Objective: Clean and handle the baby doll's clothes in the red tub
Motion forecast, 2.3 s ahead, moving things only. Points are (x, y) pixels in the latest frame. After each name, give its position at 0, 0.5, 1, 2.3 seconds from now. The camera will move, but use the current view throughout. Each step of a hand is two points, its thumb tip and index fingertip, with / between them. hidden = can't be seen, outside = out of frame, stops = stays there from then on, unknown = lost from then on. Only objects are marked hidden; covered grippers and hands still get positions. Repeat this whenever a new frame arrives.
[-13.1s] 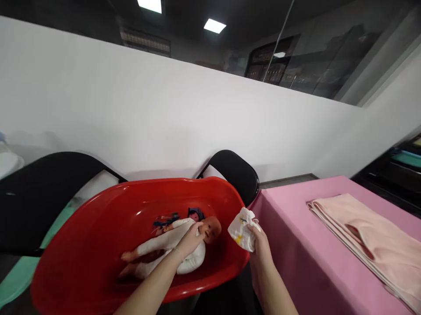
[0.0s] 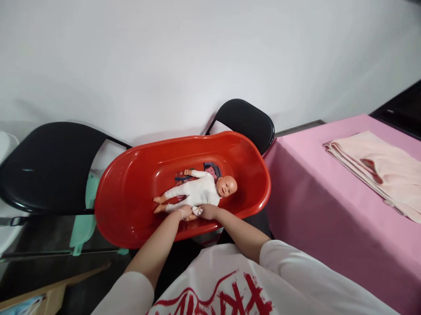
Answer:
white washcloth with yellow print: (197, 211) hidden hidden (201, 170)

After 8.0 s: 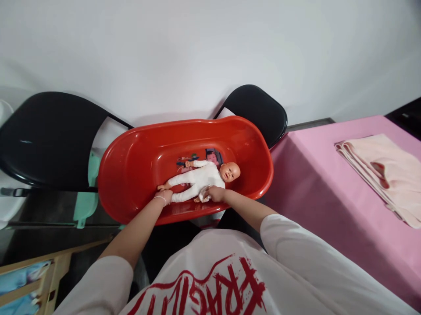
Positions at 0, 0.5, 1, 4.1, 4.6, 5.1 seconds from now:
baby doll in white onesie: hidden (204, 179) (204, 180) (204, 169) stops
white washcloth with yellow print: (205, 195) (226, 192) (244, 190) (210, 159) (222, 167) (209, 186)
right hand: (211, 198)/(205, 198) (227, 197)/(228, 192) (224, 195)/(228, 190) (205, 164)/(204, 160) (218, 168)/(219, 166) (209, 188)/(206, 185)

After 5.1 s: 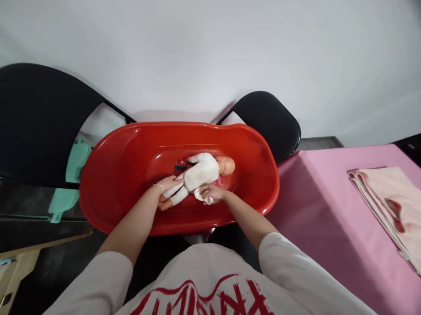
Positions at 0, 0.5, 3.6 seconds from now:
white washcloth with yellow print: (204, 196) (217, 169) (195, 196)
right hand: (204, 198)/(201, 195) (215, 169)/(221, 168) (192, 201)/(191, 195)

